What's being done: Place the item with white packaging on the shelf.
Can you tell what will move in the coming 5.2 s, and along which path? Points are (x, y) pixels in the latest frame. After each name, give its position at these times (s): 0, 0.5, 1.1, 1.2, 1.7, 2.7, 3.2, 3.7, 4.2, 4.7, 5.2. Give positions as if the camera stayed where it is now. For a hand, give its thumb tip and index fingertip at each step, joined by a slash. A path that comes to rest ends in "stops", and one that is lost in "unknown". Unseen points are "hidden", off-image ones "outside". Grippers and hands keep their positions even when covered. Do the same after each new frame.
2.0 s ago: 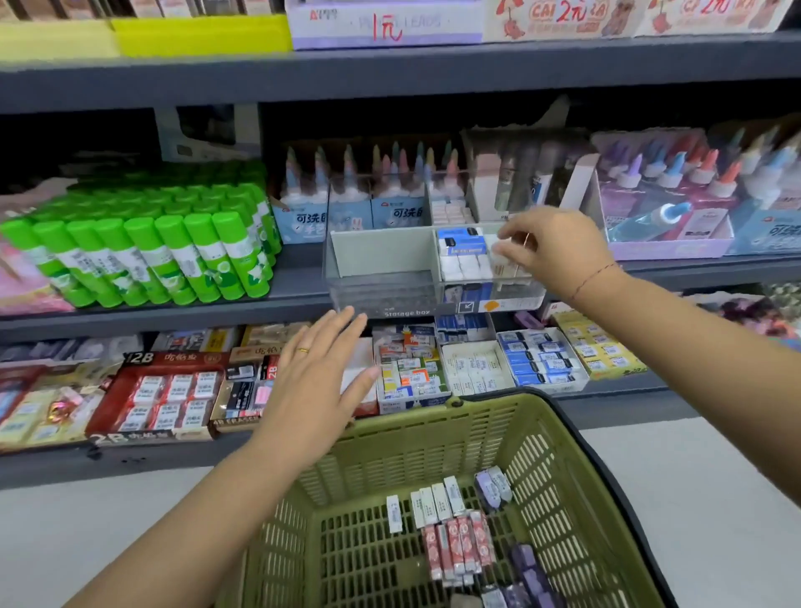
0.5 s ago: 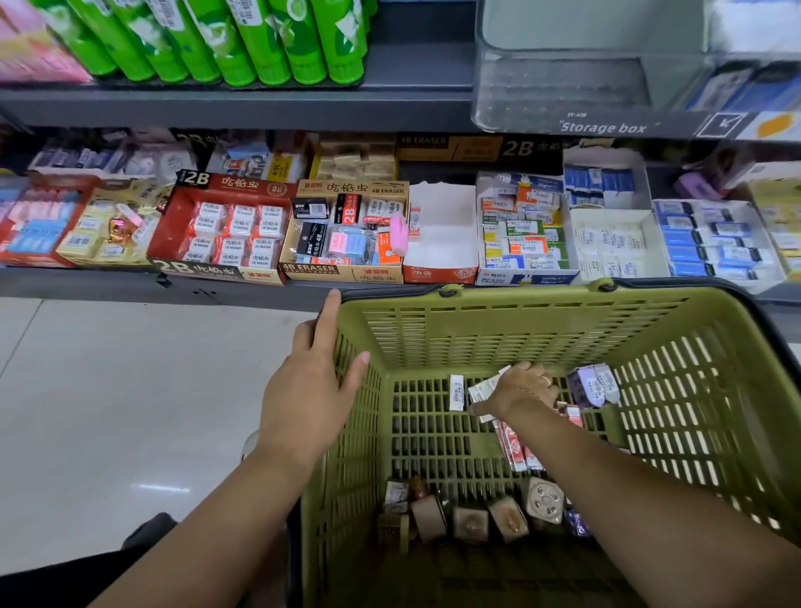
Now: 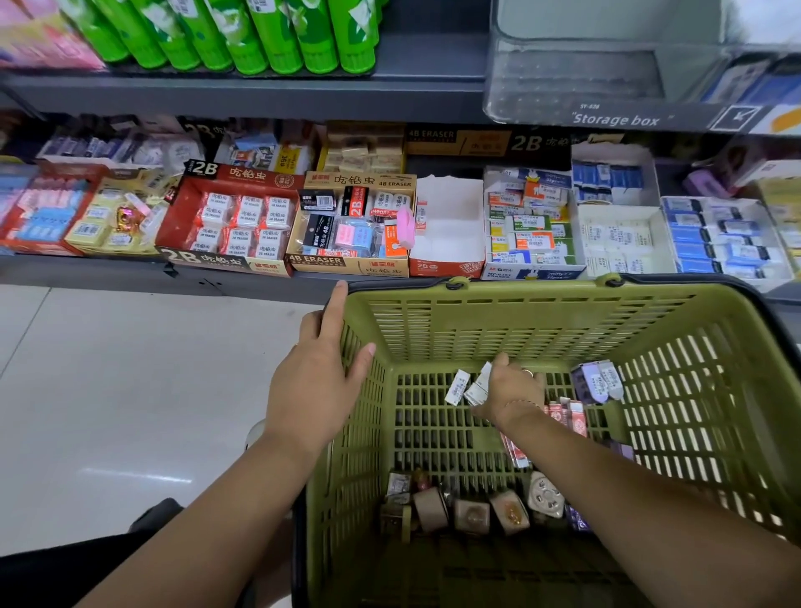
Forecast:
bunch of white erasers: (479, 386) (476, 387) (567, 298) (699, 241) hidden hidden hidden hidden hidden hidden hidden
small white eraser: hidden hidden hidden hidden hidden hidden (785, 136) outside outside outside hidden
left hand: (371, 338)/(336, 276) (370, 339)/(337, 275) (588, 291)/(566, 288) (679, 253)/(656, 247) outside outside/(720, 143) outside/(739, 146) outside/(792, 149) outside/(760, 150) outside outside/(781, 158)
right hand: (470, 410)/(498, 370) (472, 415)/(484, 375) (510, 349)/(523, 290) (559, 313)/(577, 245) (759, 196)/(761, 54) outside outside outside outside outside (743, 185)/(772, 173)

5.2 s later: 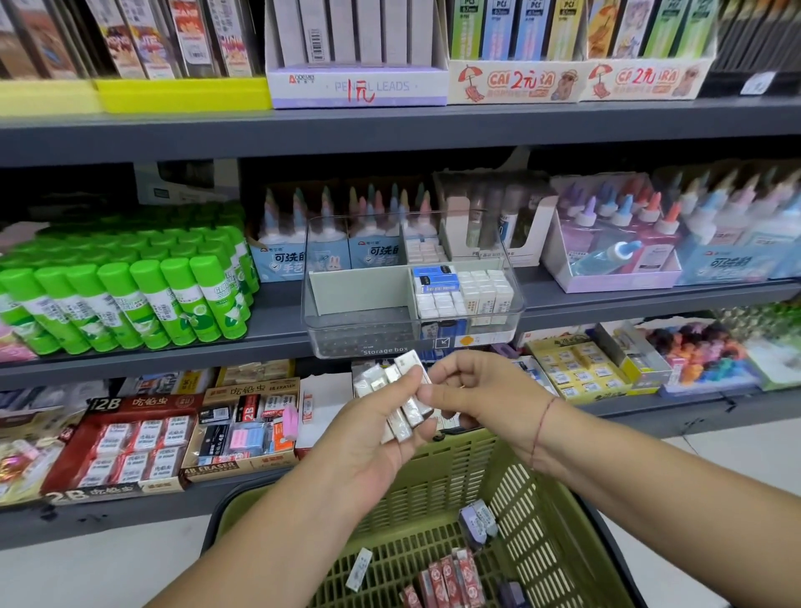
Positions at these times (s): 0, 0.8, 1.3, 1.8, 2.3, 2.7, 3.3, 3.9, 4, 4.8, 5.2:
bunch of white erasers: (389, 396) (394, 392) (397, 393) (385, 391) (392, 402) (402, 399) (400, 394) (403, 416) (407, 414) (413, 393) hidden
small white eraser: (414, 372) (475, 299) hidden hidden hidden hidden hidden hidden hidden hidden hidden
small white eraser: hidden hidden hidden (417, 361) (501, 295) (488, 304) hidden hidden hidden hidden hidden
small white eraser: hidden hidden hidden hidden hidden hidden (426, 382) (513, 271) (516, 275) (510, 295) hidden
left hand: (427, 374)/(430, 378) (436, 386)/(428, 379) (442, 391)/(445, 390) (423, 356)/(431, 371) (427, 390)/(424, 387) (441, 394)/(438, 392) (443, 385)/(428, 379) (431, 391)/(444, 390) (433, 395)/(446, 386) (439, 383)/(452, 382) (447, 376)/(478, 382)
right hand: (414, 395)/(424, 387) (473, 297)/(475, 291) (458, 297)/(458, 297) (422, 381)/(429, 380) (499, 299)/(498, 285) (487, 307)/(489, 289) (441, 336)/(449, 349) (519, 260)/(524, 255) (513, 272)/(519, 263) (503, 292)/(507, 292) (445, 395)/(436, 387)

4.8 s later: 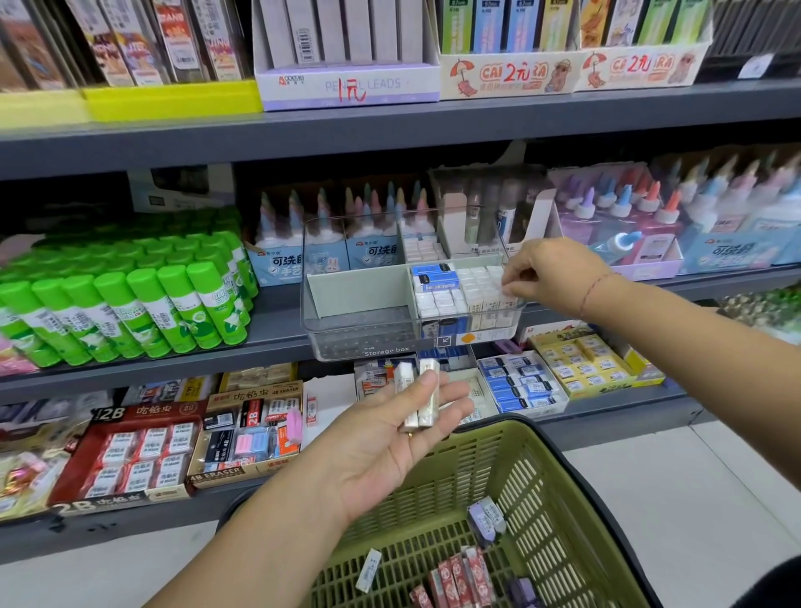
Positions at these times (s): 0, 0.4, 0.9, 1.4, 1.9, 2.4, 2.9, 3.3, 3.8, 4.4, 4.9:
white eraser with barcode: (369, 570) (369, 570) (369, 570) (369, 570) (369, 570) (369, 570) (369, 570) (369, 570) (369, 570) (369, 570) (356, 557)
small white eraser: (428, 391) (443, 392) (497, 254) (490, 291) (478, 303) hidden hidden hidden hidden hidden hidden
small white eraser: (405, 394) (415, 397) (399, 403) (393, 391) (395, 393) (423, 381) (525, 258) (498, 296) (501, 291) hidden hidden
left hand: (440, 383)/(454, 381) (448, 376)/(480, 381) (407, 381)/(411, 397) (397, 366)/(400, 388) (399, 370)/(402, 386) (444, 388)/(461, 393) (400, 355)/(369, 293) (399, 365)/(361, 303) (392, 365)/(359, 306) (271, 519)/(233, 473) (271, 528)/(234, 483)
right hand: (503, 288)/(507, 288) (446, 395)/(437, 387) (500, 267)/(499, 262) (493, 288)/(486, 277) (473, 307)/(481, 300) (426, 364)/(420, 370) (527, 247)/(527, 242) (493, 302)/(492, 292) (496, 293)/(498, 293) (378, 554)/(395, 548) (362, 563)/(374, 579)

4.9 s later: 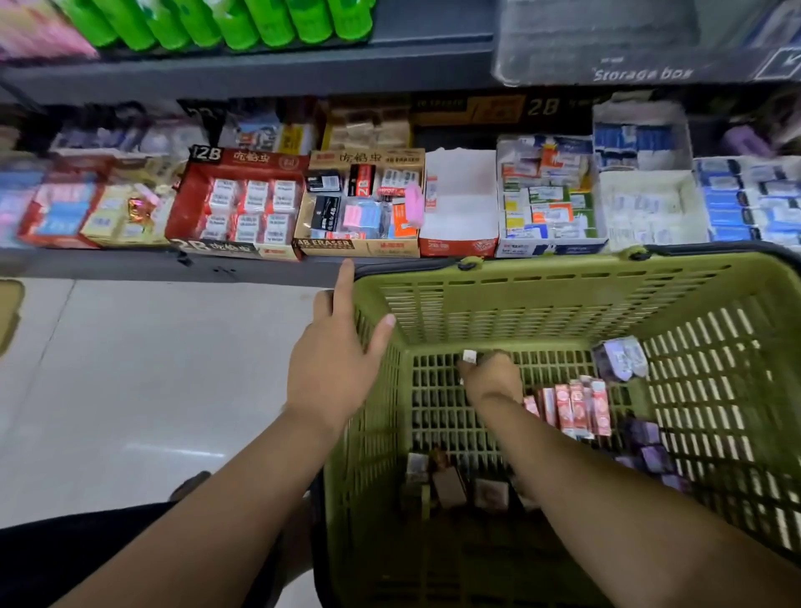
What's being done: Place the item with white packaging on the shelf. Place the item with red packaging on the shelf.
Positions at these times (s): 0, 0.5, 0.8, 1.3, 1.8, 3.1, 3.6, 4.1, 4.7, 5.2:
white eraser with barcode: (469, 359) (538, 319) hidden outside hidden hidden hidden hidden hidden hidden
bunch of red erasers: (573, 409) (573, 409) (573, 409) (573, 409) (573, 409) (559, 406) (577, 403) (579, 381) outside outside
left hand: (390, 312)/(348, 255) (409, 277)/(353, 228) (736, 63)/outside (707, 106)/outside (704, 105)/outside (393, 294)/(350, 245) (391, 299)/(352, 250) (421, 300)/(383, 241) outside outside
right hand: (464, 360)/(473, 376) (496, 316)/(489, 286) outside outside outside (546, 392)/(587, 365) (552, 395)/(589, 377) (551, 381)/(576, 355) outside/(787, 23) outside/(746, 74)

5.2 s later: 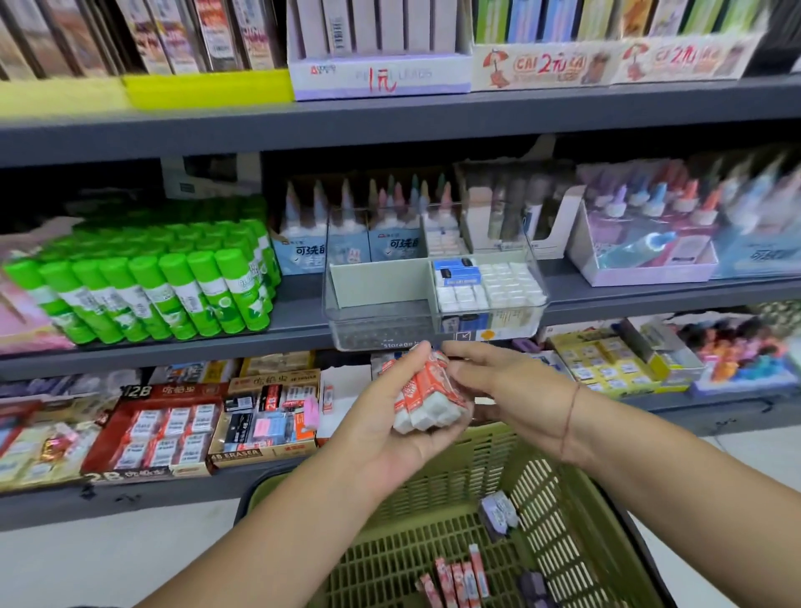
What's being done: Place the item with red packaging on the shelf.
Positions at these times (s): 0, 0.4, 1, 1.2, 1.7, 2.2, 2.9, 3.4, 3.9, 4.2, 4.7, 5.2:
bunch of red erasers: (427, 395) (427, 375) (406, 345) (400, 325) (385, 283) (386, 266) (391, 270) (383, 285) (378, 277) (383, 273) (381, 275) (376, 280)
red-wrapped eraser: hidden hidden (490, 310) (511, 233) (495, 217) (479, 227) hidden hidden hidden hidden hidden hidden
red-wrapped eraser: hidden hidden hidden hidden hidden hidden hidden (413, 309) (505, 211) (483, 233) (481, 238) hidden
left hand: (442, 353)/(459, 371) (440, 351)/(457, 361) (411, 317)/(426, 332) (408, 301)/(415, 312) (393, 288)/(420, 302) (382, 278)/(393, 281) (394, 275)/(407, 290) (384, 284)/(401, 295) (383, 280)/(402, 287) (393, 279)/(403, 287) stops
right hand: (443, 368)/(432, 350) (443, 375)/(437, 362) (489, 296)/(479, 315) (518, 237)/(511, 245) (496, 202)/(491, 196) (476, 225)/(470, 217) (440, 217)/(437, 212) (399, 325)/(400, 278) (510, 202)/(510, 185) (486, 221)/(476, 215) (497, 216)/(478, 209) (399, 310)/(397, 257)

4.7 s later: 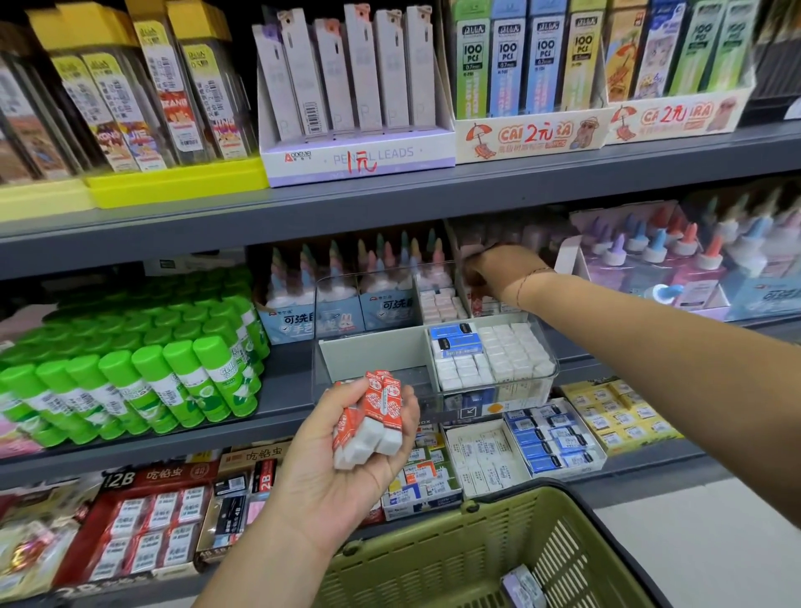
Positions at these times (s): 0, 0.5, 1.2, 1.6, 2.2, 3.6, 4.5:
bunch of red erasers: (368, 419) (372, 421) (367, 429) (370, 428) (374, 423) (382, 431) (379, 428)
red-wrapped eraser: hidden hidden (487, 282) (505, 283) (504, 295) (508, 288) hidden
left hand: (379, 386)/(397, 375) (382, 385)/(399, 373) (384, 399)/(403, 384) (387, 397)/(395, 379) (392, 396)/(404, 379) (401, 406)/(412, 391) (398, 405)/(411, 386)
right hand: (492, 272)/(472, 265) (394, 425)/(389, 357) (479, 279)/(491, 262) (496, 282)/(490, 271) (497, 280)/(490, 263) (486, 253)/(486, 245) (482, 291)/(468, 295)

